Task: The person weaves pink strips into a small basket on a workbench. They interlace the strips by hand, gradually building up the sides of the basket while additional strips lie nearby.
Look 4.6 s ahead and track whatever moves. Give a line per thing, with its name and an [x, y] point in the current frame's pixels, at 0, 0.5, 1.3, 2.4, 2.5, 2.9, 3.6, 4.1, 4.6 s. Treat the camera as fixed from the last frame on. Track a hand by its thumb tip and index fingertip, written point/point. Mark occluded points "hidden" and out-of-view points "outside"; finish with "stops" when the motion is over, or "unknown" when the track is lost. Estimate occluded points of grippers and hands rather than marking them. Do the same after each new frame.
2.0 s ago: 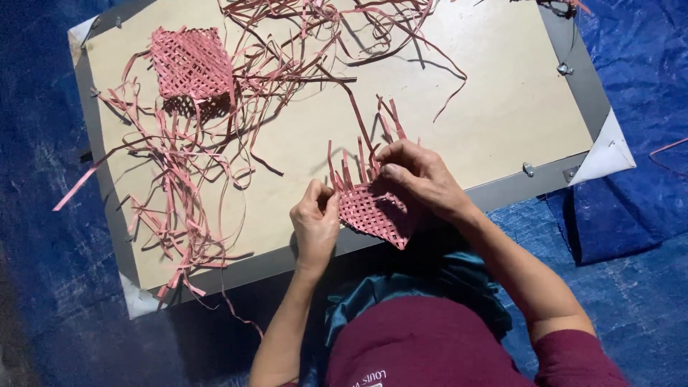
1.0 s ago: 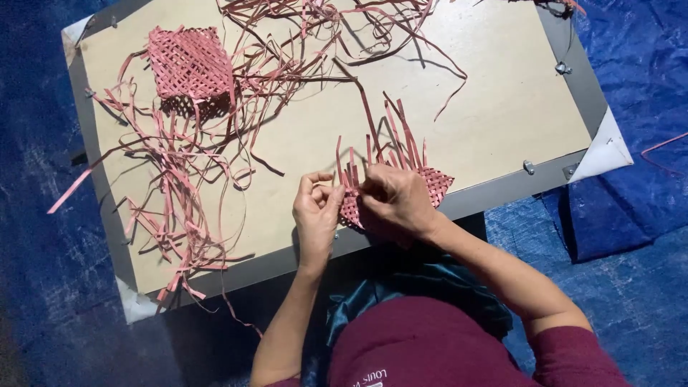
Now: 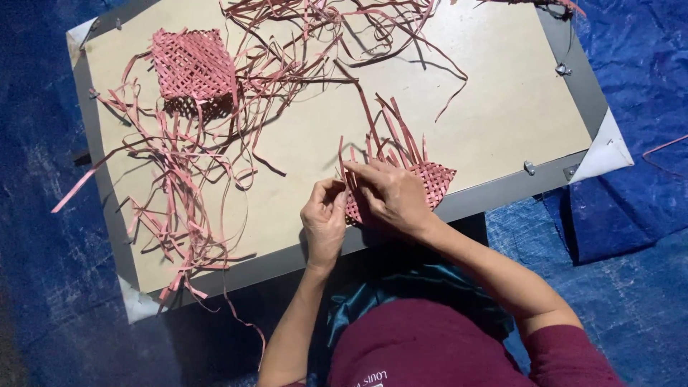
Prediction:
pointed pink woven basket piece: [396, 198] [397, 198] [400, 199] [394, 189] [390, 179] [385, 172] [385, 168] [387, 186] [390, 188]
left hand: [346, 190]/[346, 182] [345, 191]/[344, 184] [348, 198]/[350, 195] [336, 186]/[341, 183] [330, 176]/[335, 174] [356, 195]/[337, 179] [350, 190]/[340, 175] [335, 182]/[344, 162] [335, 182]/[346, 161]
right hand: [365, 188]/[347, 167] [365, 186]/[345, 172] [367, 188]/[355, 177] [361, 181]/[358, 171] [359, 174]/[353, 158] [354, 187]/[348, 161] [351, 169]/[349, 166] [378, 163]/[360, 145] [401, 148]/[390, 139]

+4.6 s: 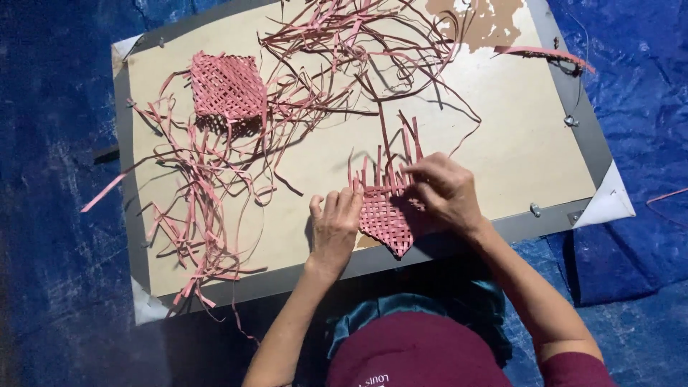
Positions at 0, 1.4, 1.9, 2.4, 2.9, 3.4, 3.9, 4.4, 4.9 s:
long flat pink strip: [545, 52] [545, 52] [545, 52] [545, 52] [545, 52] [545, 52] [551, 53] [586, 44] [421, 222]
tangled bunch of thin pink strips: [202, 210] [202, 210] [212, 210] [213, 205] [199, 217] [208, 198] [221, 203] stops
left hand: [349, 206]/[361, 187] [307, 240]/[318, 221] [278, 244]/[282, 240] [201, 254]/[191, 252] [132, 262]/[131, 265] [192, 239]/[173, 243] [186, 276]/[153, 274] [252, 226]/[250, 220] [405, 201]/[401, 180]
right hand: [415, 180]/[405, 171] [415, 200]/[404, 185] [413, 194]/[402, 186] [418, 191]/[406, 183] [423, 187]/[413, 182] [444, 191]/[437, 183] [552, 68]/[555, 39] outside/[614, 8] [409, 226]/[415, 226]

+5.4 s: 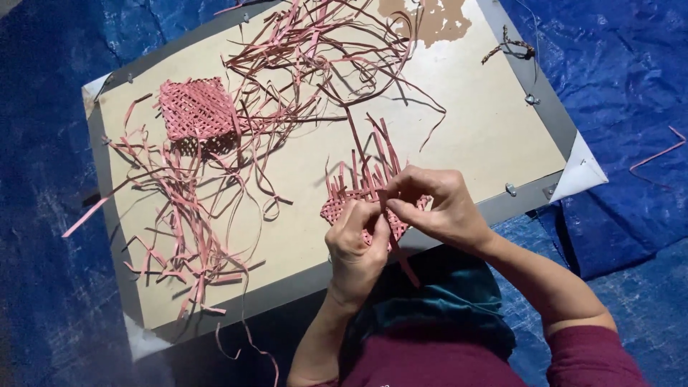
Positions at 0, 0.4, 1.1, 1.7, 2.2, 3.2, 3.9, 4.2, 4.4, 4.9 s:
pointed pink woven basket piece: [374, 213] [374, 213] [374, 213] [374, 213] [374, 213] [380, 215] [381, 208] [391, 209] [389, 200] [388, 211]
long flat pink strip: [389, 231] [386, 231] [387, 244] [401, 216] [523, 144] [469, 107] [468, 116] [463, 80] [400, 108] [358, 121]
left hand: [382, 212]/[386, 214] [381, 212]/[383, 212] [384, 224]/[384, 230] [294, 252]/[311, 261] [200, 219]/[146, 238] [347, 209]/[327, 201] [358, 204]/[321, 173] [339, 197]/[336, 183] [350, 197]/[341, 182] [356, 197]/[336, 187]
right hand: [381, 204]/[377, 197] [388, 210]/[388, 207] [383, 230]/[383, 229] [454, 169]/[459, 171] [531, 140]/[533, 140] [425, 128]/[429, 126] [420, 128]/[427, 126] [431, 99]/[434, 101] [373, 140]/[374, 133] [355, 181]/[353, 170]

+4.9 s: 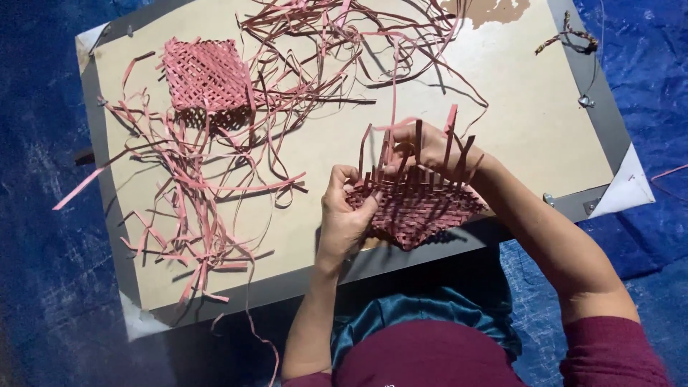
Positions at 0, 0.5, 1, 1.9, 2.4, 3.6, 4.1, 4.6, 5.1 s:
pointed pink woven basket piece: [413, 210] [418, 213] [418, 211] [420, 215] [413, 211] [412, 213] [411, 215] [398, 199] [396, 197]
long flat pink strip: [393, 108] [400, 111] [419, 108] [392, 116] [404, 110] [400, 113] [405, 118] [357, 122] [355, 123]
left hand: [381, 193]/[361, 180] [386, 198]/[366, 180] [378, 197]/[362, 185] [392, 196]/[370, 178] [373, 195]/[355, 185] [373, 200]/[358, 185] [374, 200]/[356, 188] [368, 187]/[349, 176] [365, 186]/[360, 165]
right hand: [382, 174]/[379, 161] [379, 187]/[380, 171] [383, 184]/[383, 180] [385, 187]/[379, 174] [389, 182]/[381, 167] [378, 177]/[386, 172] [382, 191]/[388, 183] [429, 105]/[417, 92] [410, 159]/[404, 149]

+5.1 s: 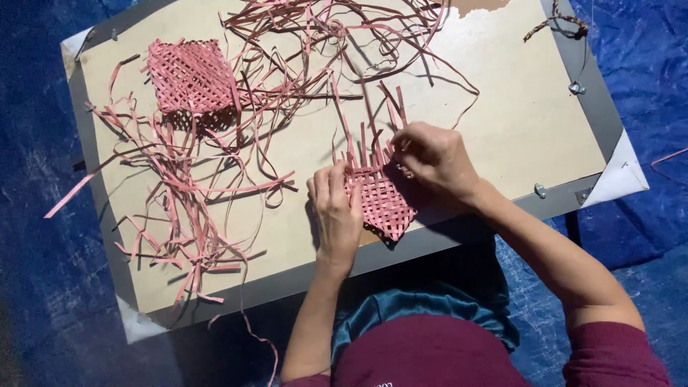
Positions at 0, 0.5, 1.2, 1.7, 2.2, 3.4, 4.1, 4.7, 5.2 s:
long flat pink strip: [343, 120] [341, 121] [344, 121] [352, 112] [334, 123] [345, 124] [355, 121] [363, 130] [360, 216]
left hand: [356, 184]/[349, 163] [355, 189]/[352, 162] [341, 176]/[350, 148] [365, 146]/[364, 147] [370, 174]/[373, 166] [350, 185]/[339, 162] [359, 172]/[357, 161] [357, 181]/[366, 165] [339, 203]/[366, 185]
right hand: [399, 155]/[393, 145] [385, 176]/[388, 174] [374, 169]/[372, 166] [382, 172]/[372, 165] [373, 174]/[373, 166] [375, 187]/[366, 175] [372, 183]/[371, 176] [376, 179]/[374, 172] [372, 179]/[374, 171]

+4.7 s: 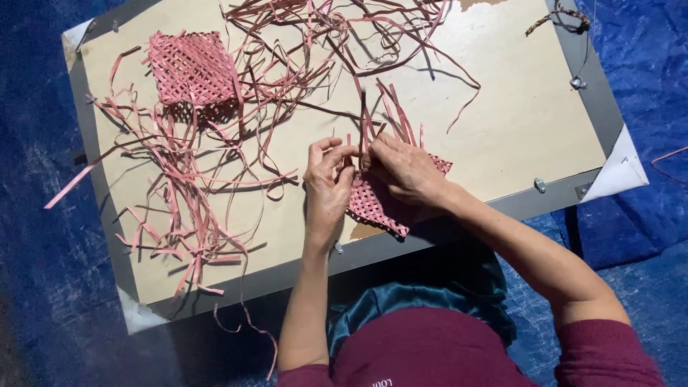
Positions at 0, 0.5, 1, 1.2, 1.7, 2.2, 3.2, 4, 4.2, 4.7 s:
long flat pink strip: [362, 120] [359, 207] [339, 140] [339, 126] [337, 118] [334, 121] [340, 117] [344, 113] stops
left hand: [356, 171]/[365, 155] [338, 193]/[365, 175] [364, 192]/[355, 151] [353, 192]/[316, 150] [350, 190]/[333, 159] [351, 177]/[346, 163] stops
right hand: [376, 170]/[373, 163] [371, 171]/[373, 163] [371, 185]/[368, 170] [372, 185]/[371, 167] [360, 176]/[362, 162] [355, 164]/[360, 151] [368, 168]/[370, 163] [366, 168]/[357, 155] [358, 175]/[360, 165] [359, 171]/[359, 144]

